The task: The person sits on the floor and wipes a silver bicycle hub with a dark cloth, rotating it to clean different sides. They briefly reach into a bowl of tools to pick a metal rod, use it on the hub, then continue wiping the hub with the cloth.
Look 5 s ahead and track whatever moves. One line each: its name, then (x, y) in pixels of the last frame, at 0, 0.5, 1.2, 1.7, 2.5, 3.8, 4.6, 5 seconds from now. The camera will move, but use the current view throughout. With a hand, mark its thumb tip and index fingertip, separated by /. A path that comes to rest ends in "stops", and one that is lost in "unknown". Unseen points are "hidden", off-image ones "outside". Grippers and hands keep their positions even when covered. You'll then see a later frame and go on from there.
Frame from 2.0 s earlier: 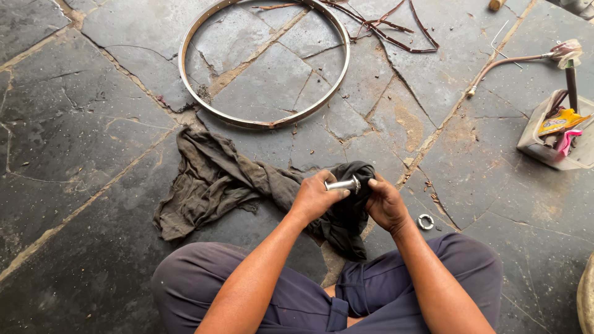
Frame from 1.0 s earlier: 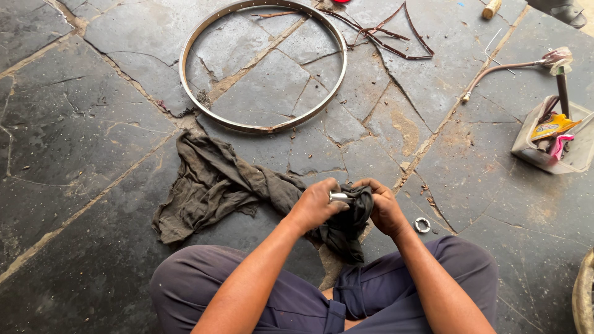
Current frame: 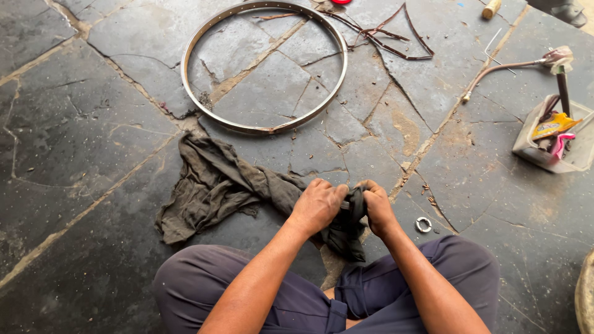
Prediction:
silver bicycle hub: (344, 204) (342, 187) (347, 211) (335, 198) (322, 178) (326, 200) (320, 186) (325, 192)
left hand: (337, 198)/(340, 193) (336, 198)/(340, 183) (351, 217)/(351, 205) (328, 205)/(334, 194) (328, 186)/(322, 178) (317, 208)/(318, 197) (316, 193)/(315, 181) (316, 199)/(322, 189)
right hand: (360, 193)/(355, 188) (369, 184)/(364, 173) (362, 192)/(358, 185) (343, 204)/(343, 190) (361, 187)/(355, 179) (334, 213)/(329, 204) (340, 209)/(333, 204) (336, 217)/(334, 203)

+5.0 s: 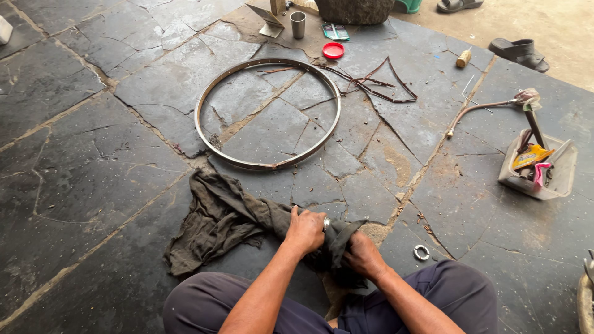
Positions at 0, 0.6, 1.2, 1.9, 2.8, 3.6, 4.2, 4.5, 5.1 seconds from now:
silver bicycle hub: (326, 224) (333, 221) (328, 220) (325, 215) (330, 219) (331, 217) (331, 220) (334, 223) (339, 220)
left hand: (317, 230)/(323, 221) (327, 221)/(326, 221) (320, 227)/(324, 217) (330, 224)/(324, 218) (322, 227)/(329, 216) (326, 224)/(325, 214) (323, 228)/(326, 218) (326, 230)/(328, 223) (340, 226)/(333, 216)
right hand: (338, 247)/(335, 233) (346, 231)/(339, 229) (343, 244)/(336, 231) (358, 223)/(351, 214) (338, 240)/(337, 225) (352, 221)/(348, 218) (340, 236)/(338, 224) (338, 235)/(336, 226) (354, 221)/(349, 220)

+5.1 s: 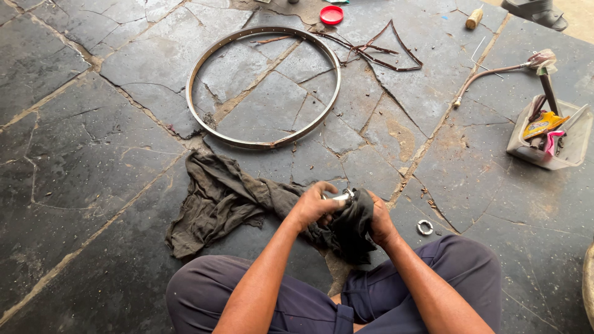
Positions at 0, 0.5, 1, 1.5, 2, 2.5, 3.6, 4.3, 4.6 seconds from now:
silver bicycle hub: (341, 198) (341, 204) (339, 200) (342, 198) (335, 189) (342, 200) (330, 201) (327, 194) (312, 188)
left hand: (342, 203)/(335, 194) (341, 212)/(338, 198) (341, 191)/(328, 191) (342, 193)/(335, 193) (342, 197)/(333, 182) (345, 210)/(339, 190) (333, 189)/(328, 191) (338, 193)/(338, 197) (325, 183)/(312, 179)
right hand: (356, 198)/(351, 198) (353, 202)/(348, 201) (348, 201)/(343, 200) (353, 200)/(347, 198) (374, 186)/(362, 184) (360, 197)/(349, 190) (347, 221)/(337, 206) (346, 216)/(338, 206) (351, 201)/(348, 192)

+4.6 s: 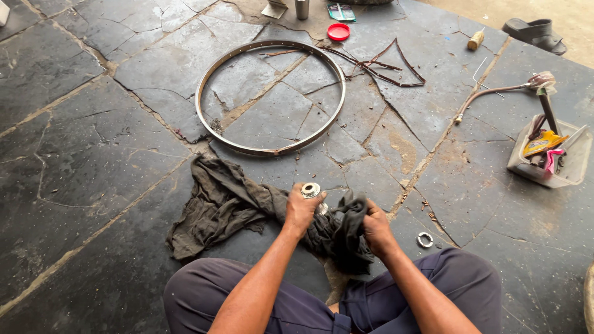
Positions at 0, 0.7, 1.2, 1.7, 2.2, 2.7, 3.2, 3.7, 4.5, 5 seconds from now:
silver bicycle hub: (314, 197) (340, 215) (347, 230) (344, 213) (343, 214) (342, 210) (339, 219) (340, 210) stops
left hand: (326, 192)/(314, 188) (342, 221)/(341, 206) (349, 240)/(351, 221) (356, 227)/(350, 207) (356, 227)/(349, 210) (353, 223)/(346, 211) (337, 231)/(331, 226) (341, 220)/(339, 202) (348, 220)/(344, 206) (339, 219)/(333, 209)
right hand: (352, 212)/(348, 202) (352, 218)/(345, 209) (356, 218)/(347, 215) (381, 200)/(363, 198) (375, 203)/(359, 201) (364, 208)/(350, 203) (345, 227)/(339, 208) (383, 199)/(372, 192) (361, 208)/(353, 200) (367, 210)/(357, 202)

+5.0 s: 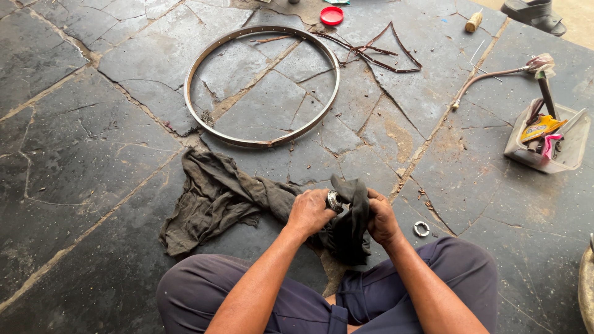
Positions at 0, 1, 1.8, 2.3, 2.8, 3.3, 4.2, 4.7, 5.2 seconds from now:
right hand: (364, 200)/(353, 192) (349, 209)/(340, 209) (351, 198)/(341, 197) (345, 208)/(339, 206) (347, 206)/(341, 201) (371, 196)/(358, 194) (345, 201)/(352, 198) (360, 195)/(356, 188) (354, 200)/(347, 193)

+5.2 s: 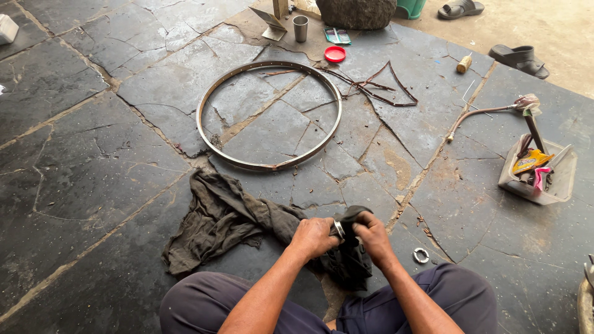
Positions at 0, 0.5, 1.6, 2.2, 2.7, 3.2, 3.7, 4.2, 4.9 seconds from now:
left hand: (338, 240)/(330, 230) (329, 234)/(322, 226) (325, 236)/(324, 229) (328, 236)/(324, 228) (323, 234)/(321, 227) (326, 230)/(327, 227) (326, 236)/(324, 228) (333, 233)/(336, 235) (332, 244)/(329, 237)
right hand: (354, 225)/(348, 218) (355, 236)/(346, 213) (340, 235)/(342, 231) (343, 234)/(345, 228) (336, 252)/(335, 227) (343, 232)/(336, 232) (335, 243)/(335, 229) (339, 240)/(338, 227) (333, 245)/(334, 236)

